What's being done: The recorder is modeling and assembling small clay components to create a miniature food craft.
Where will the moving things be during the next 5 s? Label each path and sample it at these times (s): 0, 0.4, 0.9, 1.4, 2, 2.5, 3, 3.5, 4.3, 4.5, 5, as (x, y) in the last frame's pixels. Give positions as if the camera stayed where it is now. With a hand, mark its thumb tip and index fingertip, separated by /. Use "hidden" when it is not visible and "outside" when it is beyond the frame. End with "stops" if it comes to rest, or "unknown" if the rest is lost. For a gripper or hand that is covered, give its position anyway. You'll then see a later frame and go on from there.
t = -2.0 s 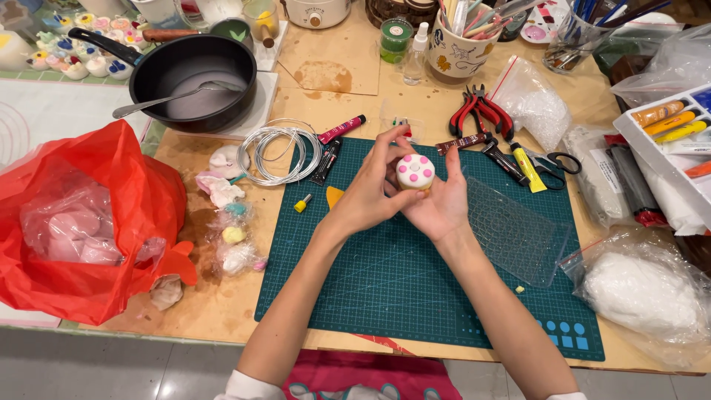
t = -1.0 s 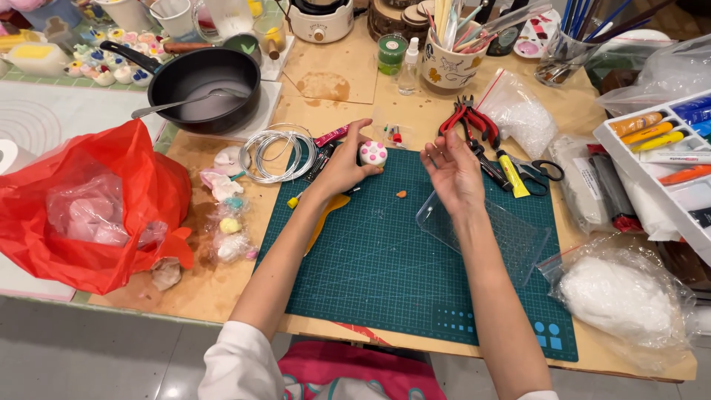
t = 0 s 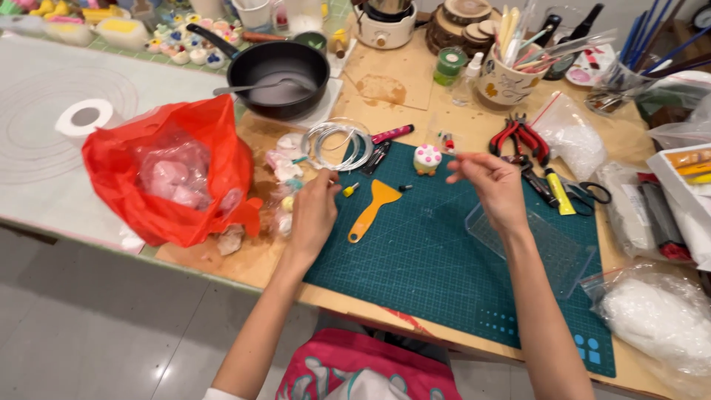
left hand: (329, 185)/(333, 178) (340, 204)/(338, 198) (443, 276)/(454, 265) (457, 285)/(461, 278) (450, 255)/(440, 252) (391, 245)/(391, 234) (404, 219)/(407, 225) (427, 244)/(420, 241) (439, 239)/(444, 236) (439, 241)/(437, 238) (427, 238)/(444, 231)
right hand: (466, 164)/(459, 158) (430, 226)/(428, 226) (444, 290)/(477, 257) (455, 295)/(472, 266) (464, 299)/(471, 271) (450, 254)/(455, 248) (440, 252)/(454, 240) (448, 261)/(462, 236) (461, 257)/(492, 222) (462, 259)/(493, 229) (486, 263)/(517, 231)

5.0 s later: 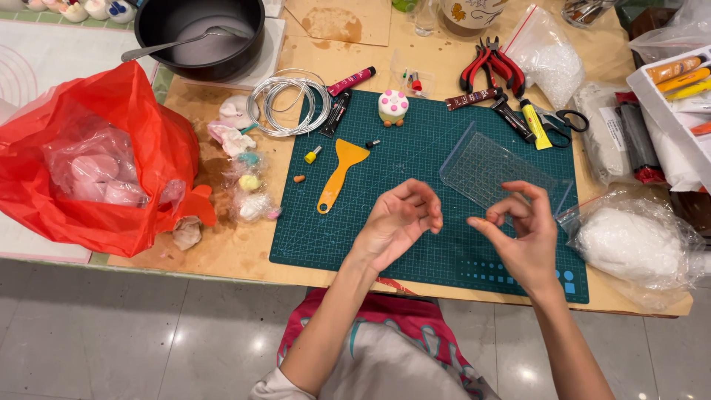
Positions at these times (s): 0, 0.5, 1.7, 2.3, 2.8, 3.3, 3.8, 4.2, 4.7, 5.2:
small orange-brown clay piece: (299, 179) hidden (504, 124) (507, 83) (524, 98) hidden hidden hidden hidden hidden
black paint tube: (336, 114) (336, 114) (336, 114) (355, 92) (362, 73) (364, 73) (447, 133) (467, 132) (459, 134) (446, 138)
small black tube cap: (344, 98) (344, 98) (344, 98) (359, 85) (372, 58) (373, 59) (462, 132) stops
left hand: (409, 209)/(428, 197) (319, 178)/(317, 168) (486, 110)/(484, 101) (362, 107)/(345, 95) (367, 80)/(365, 82) (371, 80)/(372, 81) (457, 153)/(442, 138) (468, 151)/(454, 132) (470, 151)/(448, 137) (458, 160)/(450, 156)
right hand: (473, 222)/(505, 187) (506, 222)/(509, 216) (489, 138)/(500, 106) (516, 87)/(498, 88) (536, 102)/(518, 103) (578, 105)/(568, 115) (470, 129)/(461, 147) (471, 123)/(469, 146) (469, 132)/(473, 148) (461, 149)/(461, 144)

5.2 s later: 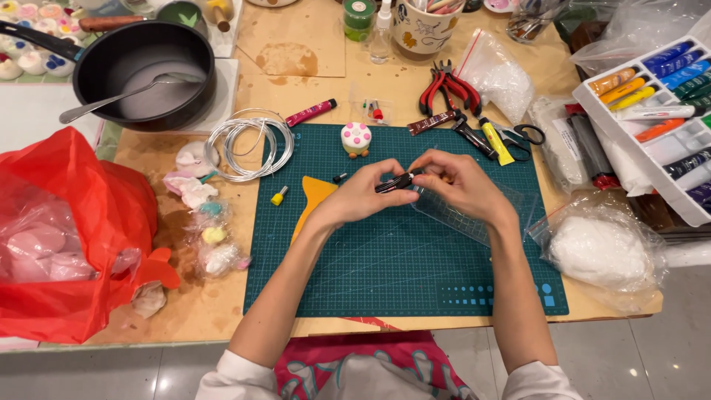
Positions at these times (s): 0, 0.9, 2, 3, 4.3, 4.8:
small orange-brown clay piece: hidden hidden (412, 152) (402, 160) stops
black paint tube: (394, 183) (362, 173) (366, 173) (378, 170) stops
small black tube cap: (417, 172) (373, 219) stops
left hand: (414, 194)/(407, 190) (371, 148)/(389, 166) (378, 153)/(392, 167) (387, 172)/(377, 176) stops
right hand: (416, 181)/(416, 175) (371, 234)/(377, 217) (425, 153)/(409, 150) (413, 159)/(401, 162) (406, 163)/(397, 167) (406, 162)/(397, 162)

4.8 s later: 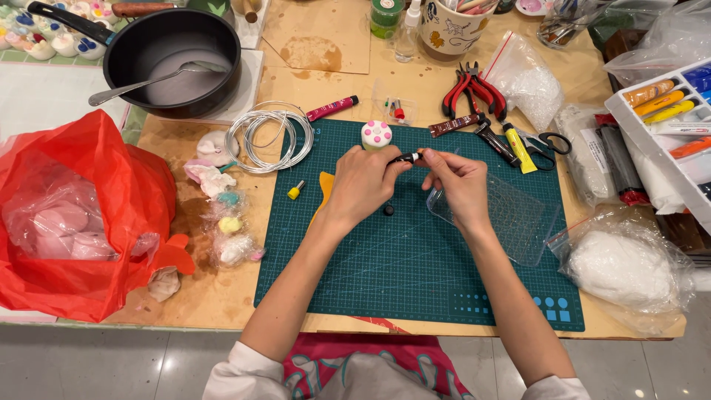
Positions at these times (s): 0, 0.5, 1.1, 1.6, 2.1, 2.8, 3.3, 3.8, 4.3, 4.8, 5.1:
small orange-brown clay piece: (421, 152) (422, 151) (424, 148) (433, 160) (458, 141) (433, 168) (433, 162) (433, 163) (426, 160) (434, 153) (435, 152)
black paint tube: (402, 160) (403, 160) (404, 163) (405, 155) (450, 152) (432, 177) (435, 172) (437, 172) (426, 164) (436, 162) (440, 163)
small black tube cap: (388, 210) (388, 210) (388, 210) (388, 210) (388, 210) (394, 154) (403, 159) (408, 162) (408, 155) (410, 148) (414, 147)
left hand: (407, 162)/(397, 167) (409, 163)/(399, 166) (411, 165)/(398, 168) (404, 141)/(424, 138) (414, 186)/(410, 175) (388, 159)/(394, 145) (400, 162)/(406, 152) (405, 163)/(411, 154) (402, 149)/(406, 144) (409, 155)/(418, 134) (408, 152)/(415, 137)
right hand: (428, 154)/(419, 153) (429, 152)/(420, 152) (431, 153)/(424, 147) (445, 162)/(429, 164) (471, 144)/(452, 142) (445, 166)/(430, 172) (446, 161)/(432, 165) (442, 163)/(432, 165) (438, 158)/(424, 160) (448, 153)/(432, 155) (450, 152)/(435, 153)

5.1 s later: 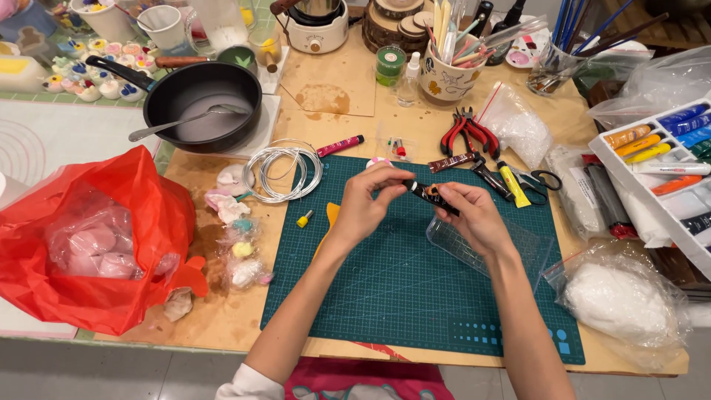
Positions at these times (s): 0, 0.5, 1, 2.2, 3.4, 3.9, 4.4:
small orange-brown clay piece: (431, 190) (429, 193) (436, 188) (535, 163) (429, 201) (426, 196) (414, 195)
black paint tube: (434, 199) (433, 200) (439, 196) (504, 179) (469, 188) stops
small black tube cap: (409, 183) (411, 190) (414, 184) (484, 163) (447, 183) stops
left hand: (405, 188)/(411, 176) (403, 188)/(406, 183) (406, 183)/(413, 178) (480, 160)/(482, 153) (422, 199)/(423, 198) (416, 195)/(413, 193) (410, 191)/(400, 184)
right hand: (444, 190)/(431, 191) (441, 190)/(429, 193) (450, 186)/(437, 191) (543, 168)/(532, 163) (435, 200)/(424, 204) (435, 192)/(421, 194) (417, 203)/(415, 192)

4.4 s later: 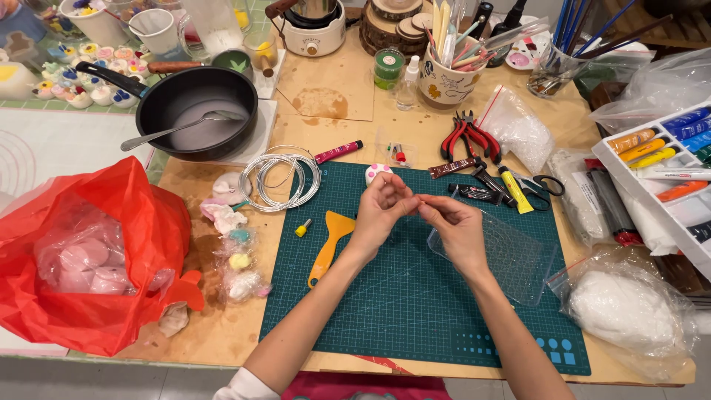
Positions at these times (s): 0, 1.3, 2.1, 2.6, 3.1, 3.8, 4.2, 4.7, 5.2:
small orange-brown clay piece: (418, 200) (433, 196) (427, 202) (421, 196) (428, 198) (421, 203) (424, 206) (426, 203) (427, 201)
left hand: (414, 197)/(403, 189) (427, 203)/(423, 200) (426, 212)/(427, 194) (412, 198)/(409, 193) (416, 205)/(422, 195) (415, 204)/(414, 199) (419, 216)/(430, 194) (419, 210)/(423, 196) (416, 205)/(419, 199)
right hand: (422, 209)/(419, 197) (449, 194)/(438, 188) (436, 202)/(421, 200) (434, 199)/(413, 200) (435, 199)/(419, 202) (431, 202)/(413, 204) (433, 202)/(419, 200) (431, 201)/(414, 203) (434, 200)/(412, 208)

